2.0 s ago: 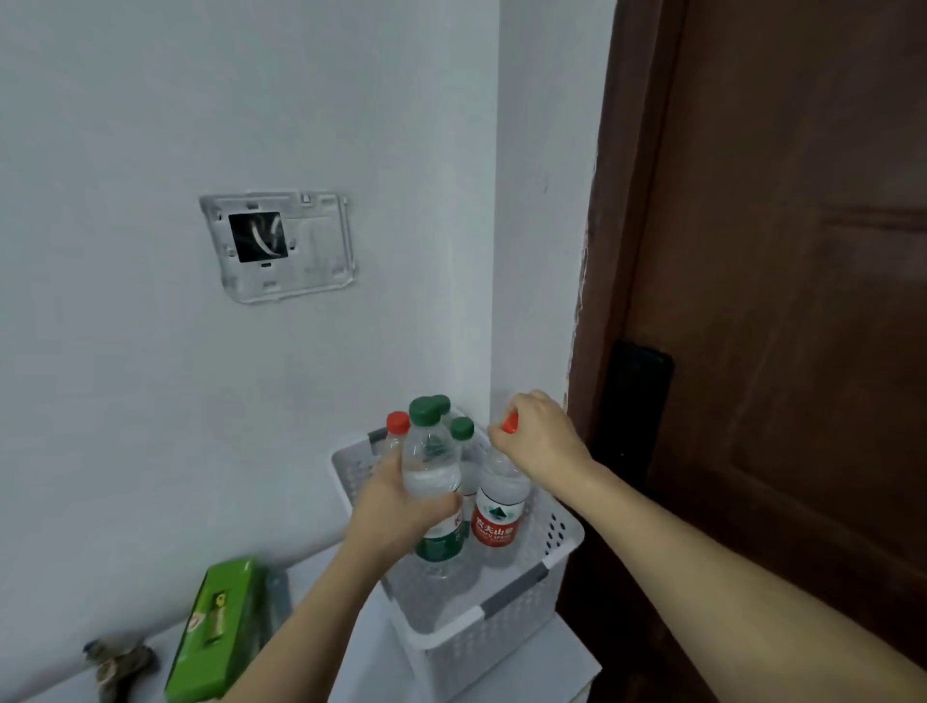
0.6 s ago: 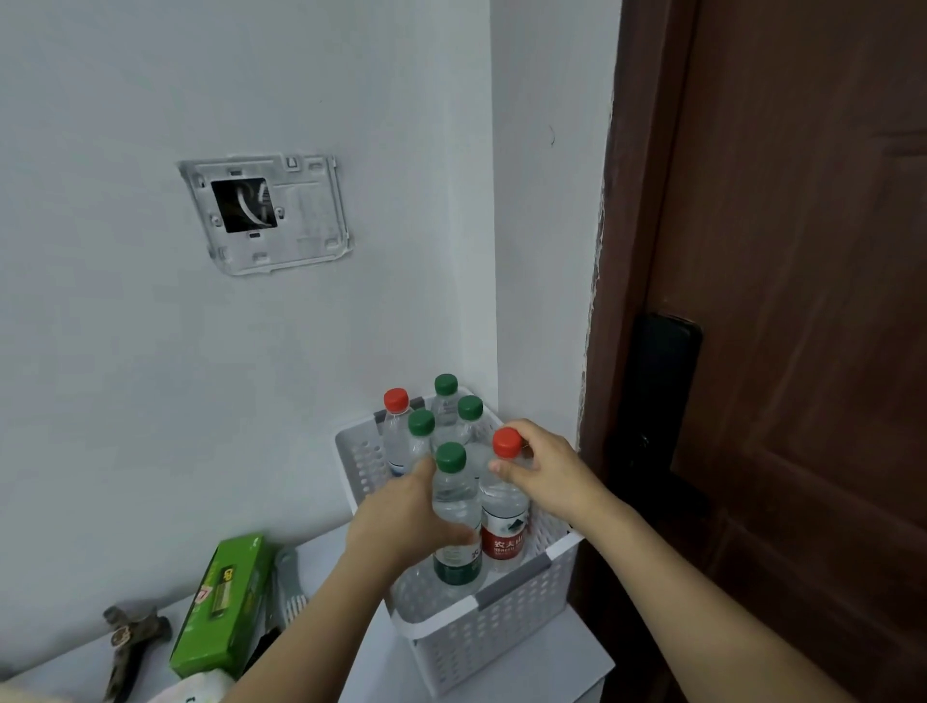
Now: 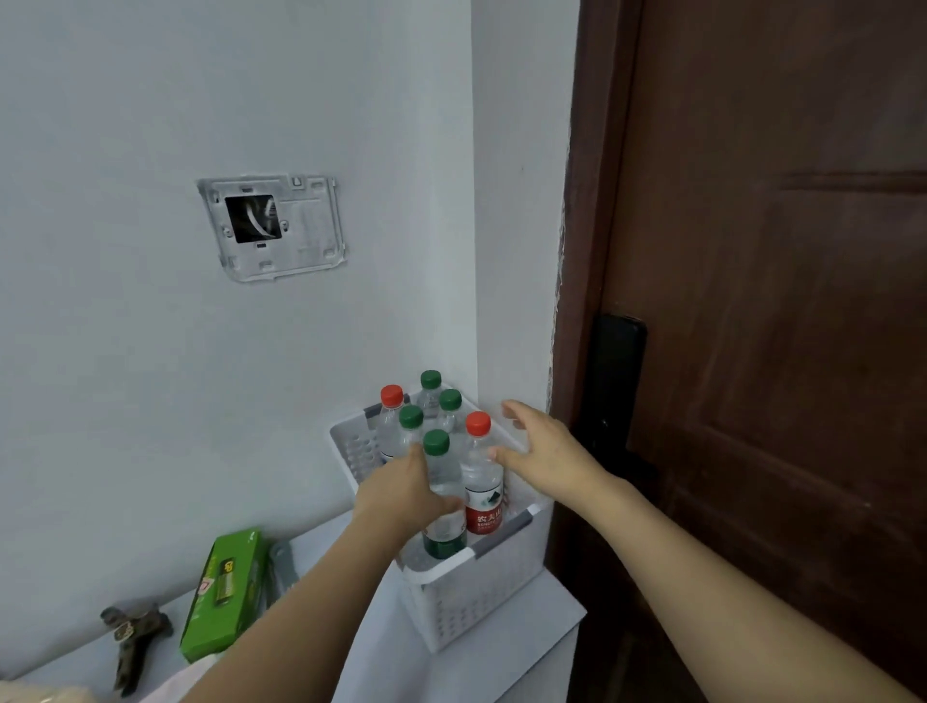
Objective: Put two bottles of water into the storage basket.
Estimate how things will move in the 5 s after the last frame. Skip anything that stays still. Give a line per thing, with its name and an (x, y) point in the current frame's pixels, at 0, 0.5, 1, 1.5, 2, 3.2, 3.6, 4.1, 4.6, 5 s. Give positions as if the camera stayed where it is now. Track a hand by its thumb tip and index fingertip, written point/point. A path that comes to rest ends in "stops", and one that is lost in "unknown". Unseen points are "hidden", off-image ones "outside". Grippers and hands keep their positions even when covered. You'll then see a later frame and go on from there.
green-capped water bottle: (443, 496) (463, 600) outside hidden hidden hidden hidden hidden hidden hidden
left hand: (468, 499)/(430, 462) (514, 466)/(493, 409) unknown
right hand: (486, 447)/(499, 397) (739, 554)/(769, 459) unknown

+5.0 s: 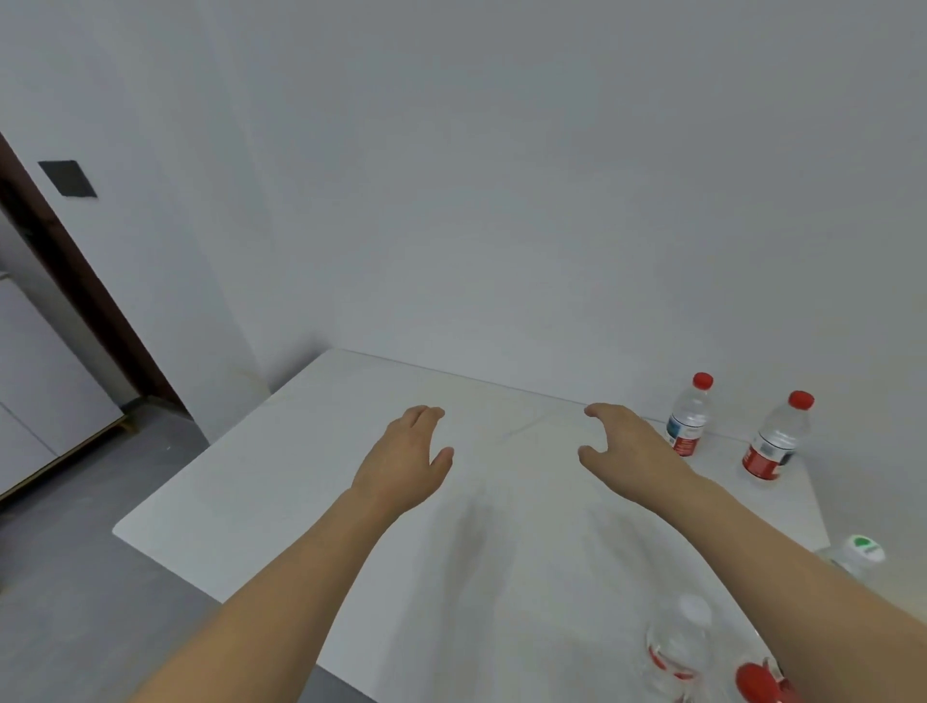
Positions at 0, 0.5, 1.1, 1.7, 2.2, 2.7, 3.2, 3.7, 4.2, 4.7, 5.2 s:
white-capped bottle with orange label: (678, 648) (678, 648) (687, 624) (652, 585) (422, 440) (43, 403) outside outside outside outside outside
green-label bottle with white and green cap: (846, 562) (846, 562) (830, 592) (759, 535) (533, 401) (131, 356) outside outside outside outside outside
left hand: (449, 443)/(438, 406) (642, 571)/(638, 513) (714, 604)/(697, 570) (668, 540)/(650, 530) (409, 351)/(400, 367) (40, 301)/(33, 322) outside outside outside outside outside
right hand: (582, 445)/(586, 404) (726, 516)/(727, 501) (807, 553)/(809, 545) (730, 497)/(725, 477) (514, 333)/(520, 321) (173, 276)/(213, 274) (15, 241)/(50, 240) outside outside outside outside

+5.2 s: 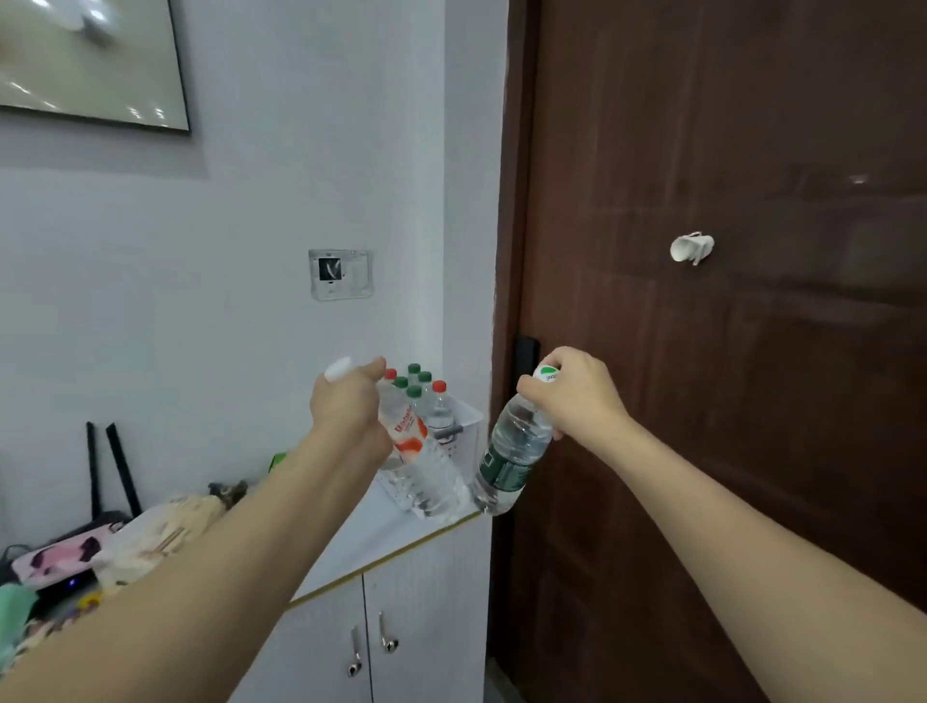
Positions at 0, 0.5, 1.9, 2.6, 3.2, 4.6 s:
white-capped bottle with orange label: (406, 442) (409, 358) (432, 411) (429, 408) (418, 412) hidden
green-label bottle with white and green cap: (514, 446) (465, 348) (452, 403) (448, 398) (440, 399) hidden
left hand: (388, 365)/(369, 367) (389, 318)/(372, 321) (443, 406)/(430, 401) (440, 404)/(422, 394) (516, 403)/(516, 375) unknown
right hand: (523, 381)/(536, 386) (471, 322)/(480, 325) (449, 410)/(449, 393) (455, 405)/(463, 385) (576, 412)/(600, 380) unknown

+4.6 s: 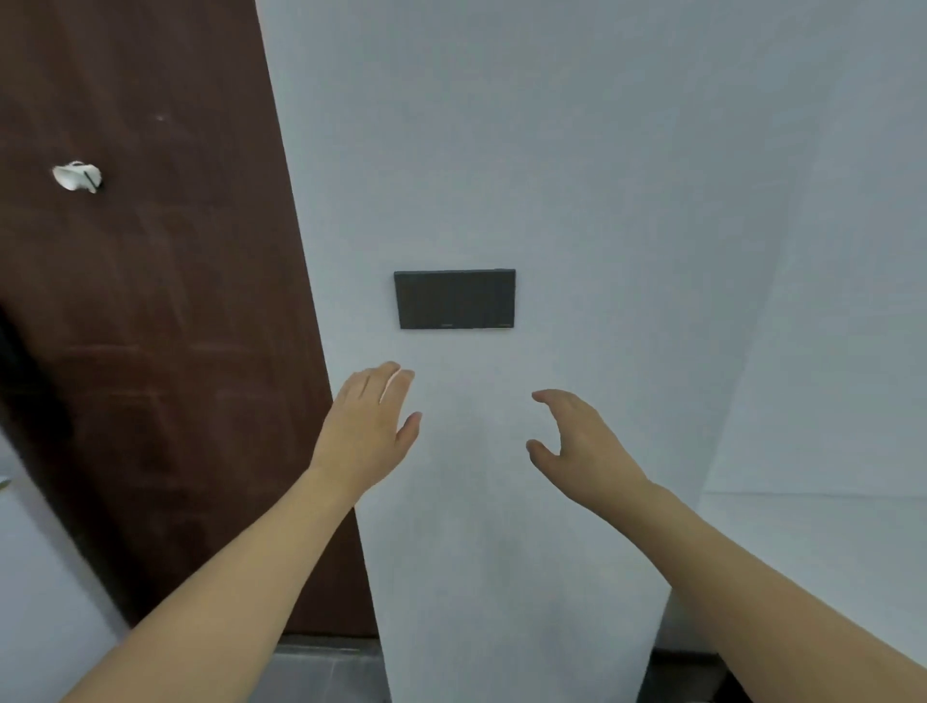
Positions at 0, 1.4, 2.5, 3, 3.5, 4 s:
left hand: (415, 414)/(404, 378) outside outside outside outside outside
right hand: (532, 437)/(535, 388) outside outside outside outside outside

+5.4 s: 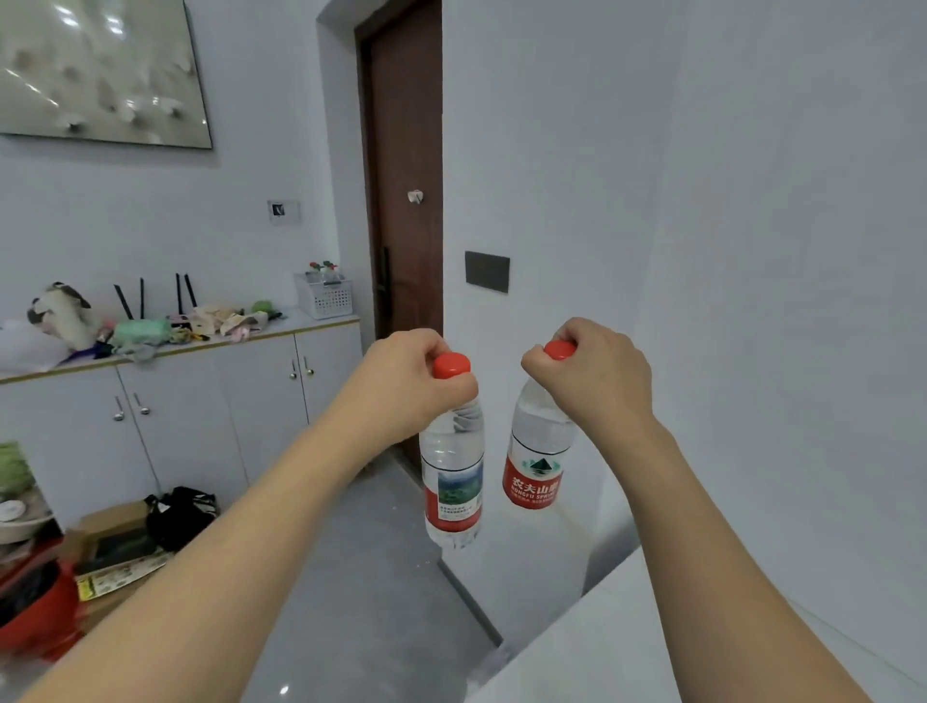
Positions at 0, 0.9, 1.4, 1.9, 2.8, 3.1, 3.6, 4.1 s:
red-capped water bottle: (452, 457) (282, 282) (285, 251) (283, 234) (288, 228) (293, 242) (298, 265) (299, 271)
red-capped water bottle: (542, 435) (339, 305) (322, 271) (316, 252) (305, 243) (302, 254) (305, 271) (305, 274)
left hand: (476, 380)/(460, 374) (293, 243)/(285, 244) (289, 223)/(284, 225) (286, 212)/(281, 214) (282, 211)/(278, 217) (291, 229)/(286, 232) (300, 257)/(298, 258) (302, 267)/(300, 265)
right hand: (535, 349)/(550, 355) (333, 248)/(346, 257) (322, 234)/(330, 241) (317, 223)/(325, 229) (311, 227)/(314, 230) (307, 242)/(310, 246) (305, 259)/(310, 259) (305, 271)/(311, 269)

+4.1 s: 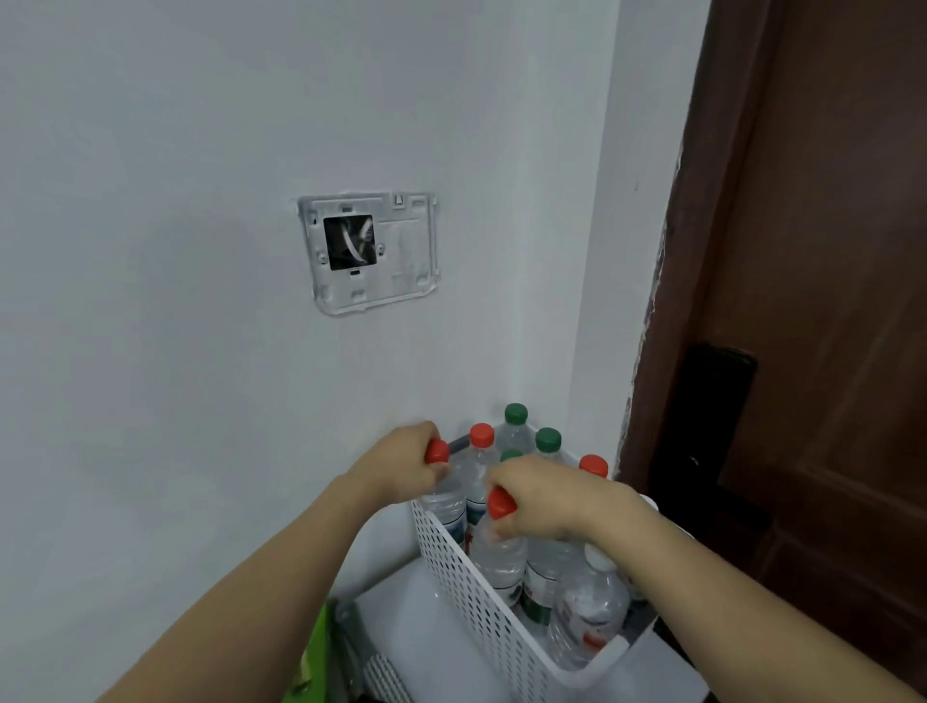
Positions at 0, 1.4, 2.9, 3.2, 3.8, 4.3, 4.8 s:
red-capped water bottle: (498, 558) (521, 602) hidden hidden hidden hidden hidden
left hand: (446, 464)/(436, 454) (616, 430)/(596, 386) unknown
right hand: (491, 529)/(506, 503) (726, 452)/(750, 379) unknown

